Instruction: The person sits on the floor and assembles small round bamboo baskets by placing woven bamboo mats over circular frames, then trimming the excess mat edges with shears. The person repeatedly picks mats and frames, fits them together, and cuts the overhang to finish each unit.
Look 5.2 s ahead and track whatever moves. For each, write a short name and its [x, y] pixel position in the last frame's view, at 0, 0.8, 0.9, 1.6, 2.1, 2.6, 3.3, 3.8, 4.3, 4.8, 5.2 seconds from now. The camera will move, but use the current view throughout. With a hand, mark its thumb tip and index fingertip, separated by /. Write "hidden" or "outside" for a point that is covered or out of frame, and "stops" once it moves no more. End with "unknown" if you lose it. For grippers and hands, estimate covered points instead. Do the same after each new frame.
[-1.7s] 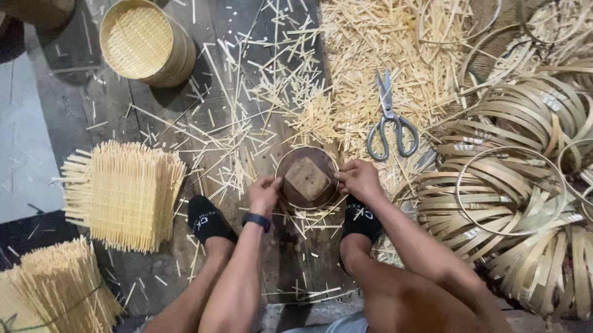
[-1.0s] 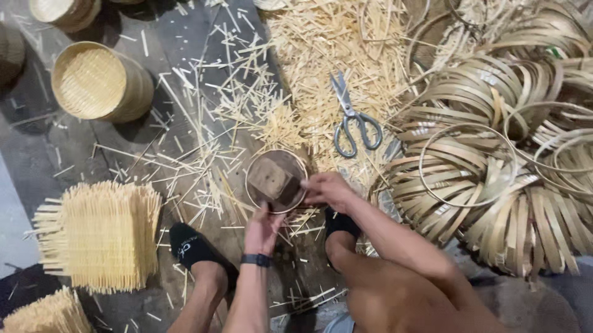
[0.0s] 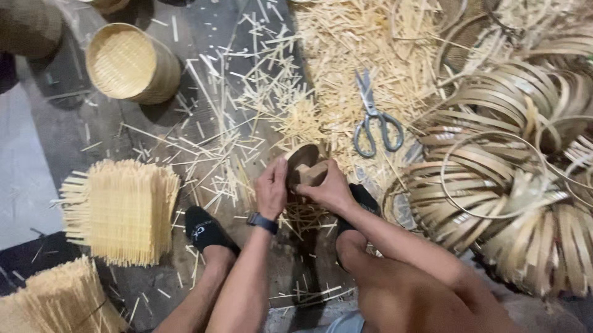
round wooden mold with block handle: [306, 168] [351, 169] [353, 173] [352, 194] [348, 195] [287, 170] [288, 169] hidden hidden hidden hidden
small round bamboo basket: [291, 163] [264, 175] [261, 173] [102, 57] [106, 61] [100, 64] stops
woven bamboo mat: [116, 213] [116, 213] [116, 213] [116, 213] [116, 213] [116, 213] [104, 210] [275, 176] [278, 175] [270, 193] [270, 193]
thin bamboo hoop: [493, 175] [493, 175] [493, 175] [493, 175] [493, 175] [493, 175] [493, 175] [493, 175] [493, 175] [489, 181] [412, 193]
left hand: [281, 162]/[282, 155] [239, 154]/[242, 161] [258, 161]/[244, 156] [136, 97]/[142, 86] [132, 101]/[140, 84] [252, 165]/[256, 159] [97, 225]/[81, 217] [282, 220]/[286, 203] [249, 182]/[239, 176] [231, 171]/[200, 165] [297, 221]/[285, 196]
right hand: [298, 188]/[321, 165] [361, 179]/[350, 166] [362, 181]/[352, 170] [358, 198]/[352, 189] [353, 197]/[348, 187] [298, 155]/[294, 162] [323, 179]/[323, 187] [313, 176]/[315, 169] [311, 171]/[315, 162] [427, 204]/[462, 195] [394, 202]/[406, 205]

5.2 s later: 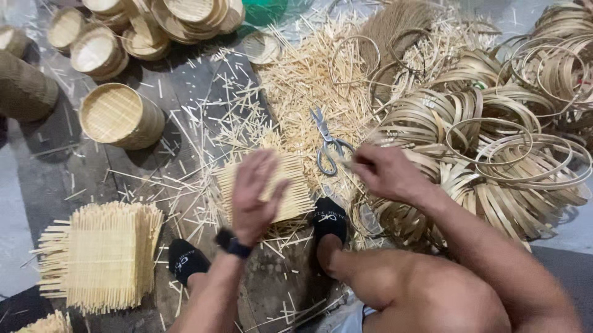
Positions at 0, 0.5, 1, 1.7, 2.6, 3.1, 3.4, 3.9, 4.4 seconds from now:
thin bamboo hoop: [371, 190] [311, 225] [277, 195] [274, 202] [284, 176] [280, 171] [282, 169] [269, 180] [268, 183]
left hand: [286, 183]/[277, 161] [238, 160]/[258, 205] [208, 166]/[233, 172] [233, 172]/[230, 186] [235, 179]/[256, 172] [216, 178]/[229, 195] [220, 180]/[235, 185] [230, 187]/[227, 182] [238, 194]/[232, 192]
right hand: [352, 170]/[361, 173] [264, 207]/[267, 191] [253, 159]/[257, 152] [276, 159]/[275, 177] [298, 145]/[290, 152] [298, 133]/[291, 141] [296, 136]/[290, 143] [291, 168]/[294, 165] [291, 171]/[293, 166]

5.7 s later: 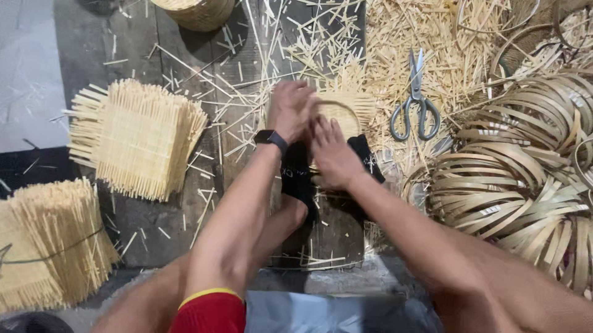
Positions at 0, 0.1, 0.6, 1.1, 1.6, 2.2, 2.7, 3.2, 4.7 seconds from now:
round wooden mold with block handle: hidden hidden hidden hidden [314, 141] [323, 133] [324, 135] [330, 134] [325, 136]
metal shears: [415, 96] [415, 96] [415, 96] [415, 96] [415, 96] [412, 116] [374, 134] [371, 126] [374, 126]
woven bamboo mat: [335, 125] [340, 118] [329, 130] [329, 133] [360, 148] [366, 129] [361, 143] [362, 151] [361, 133]
thin bamboo hoop: [329, 132] [332, 131] [330, 136] [326, 141] [312, 141] [320, 137] stops
left hand: [311, 99]/[309, 92] [323, 96]/[323, 88] [322, 100]/[324, 99] [323, 110]/[316, 109] [306, 168]/[312, 160] [334, 158]/[315, 117] [339, 152]/[306, 119] [334, 154]/[322, 114] [334, 162]/[326, 119]
right hand: [314, 174]/[315, 122] [312, 164]/[310, 125] [328, 127]/[335, 108] [343, 92]/[338, 105] [426, 145]/[434, 145] [399, 141]/[402, 139] [377, 149]/[393, 134] [379, 140]/[392, 132] [380, 138]/[394, 136]

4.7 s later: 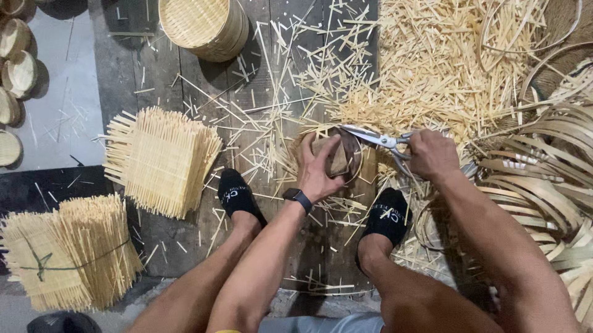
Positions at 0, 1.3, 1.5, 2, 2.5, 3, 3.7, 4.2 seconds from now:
round wooden mold with block handle: [332, 155] [332, 159] [335, 161] [337, 167] [328, 168] [333, 170] [342, 181] [340, 178]
metal shears: [389, 142] [386, 143] [381, 143] [381, 144] [402, 159] [427, 119] [432, 122] [432, 122]
thin bamboo hoop: [331, 157] [332, 160] [336, 160] [337, 166] [328, 168] [332, 168] [343, 176] [339, 177]
left hand: [343, 180]/[335, 137] [349, 183]/[335, 141] [352, 180]/[343, 142] [339, 192]/[351, 161] [351, 180]/[323, 151] [321, 143]/[311, 130] [338, 143]/[331, 137] [312, 177]/[310, 177]
right hand: [398, 154]/[416, 152] [400, 151]/[413, 148] [389, 156]/[410, 142] [398, 155]/[410, 147] [396, 166]/[407, 163] [424, 144]/[439, 138] [365, 168]/[372, 174] [368, 183]/[371, 185]

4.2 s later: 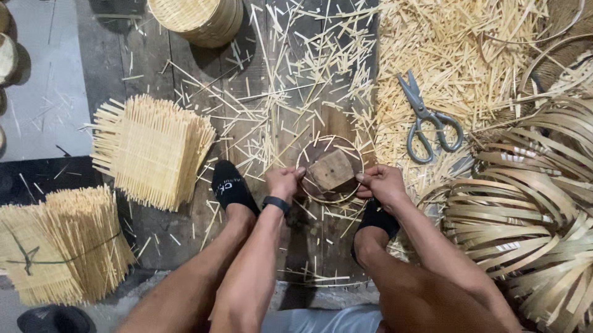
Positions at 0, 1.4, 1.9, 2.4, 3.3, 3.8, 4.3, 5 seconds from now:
round wooden mold with block handle: [331, 170] [346, 165] [393, 157] [396, 163] [391, 172] [341, 159] [323, 144] [323, 140]
woven bamboo mat: hidden [337, 143] [316, 161] [305, 112] outside stops
thin bamboo hoop: [330, 169] [337, 155] [316, 161] [305, 112] outside stops
woven bamboo mat: [148, 152] [148, 152] [148, 152] [148, 152] [148, 152] [148, 152] [148, 152] [134, 110]
left hand: [303, 169]/[301, 170] [321, 143]/[323, 150] [275, 159]/[275, 151] [280, 149]/[290, 141] [197, 25]/[205, 18] [309, 124]/[301, 127] [231, 136]/[212, 119] [145, 139]/[149, 138]
right hand: [359, 174]/[362, 177] [350, 175]/[359, 164] [417, 164]/[401, 147] [419, 166]/[409, 147] [405, 178]/[399, 170] [368, 161]/[348, 149] [348, 154]/[349, 167] [365, 151]/[357, 160]

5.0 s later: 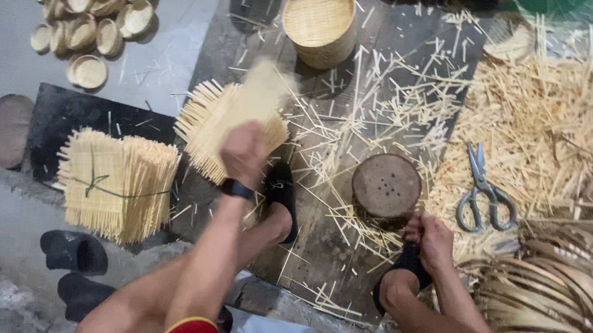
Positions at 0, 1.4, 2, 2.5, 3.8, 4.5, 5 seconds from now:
woven bamboo mat: [258, 104] [403, 192] stops
thin bamboo hoop: hidden outside [466, 255] [421, 279] [420, 215] [413, 203] [406, 202]
left hand: [256, 129]/[258, 129] [347, 164]/[325, 144] [446, 184]/[449, 191] [430, 172]/[421, 230] [390, 153]/[378, 173] [367, 138]/[359, 158] [373, 142]/[363, 161]
right hand: [425, 210]/[412, 216] outside [496, 306]/[516, 284] [425, 237]/[430, 220] [491, 185]/[467, 212] [490, 196]/[469, 234] [464, 192]/[467, 229]

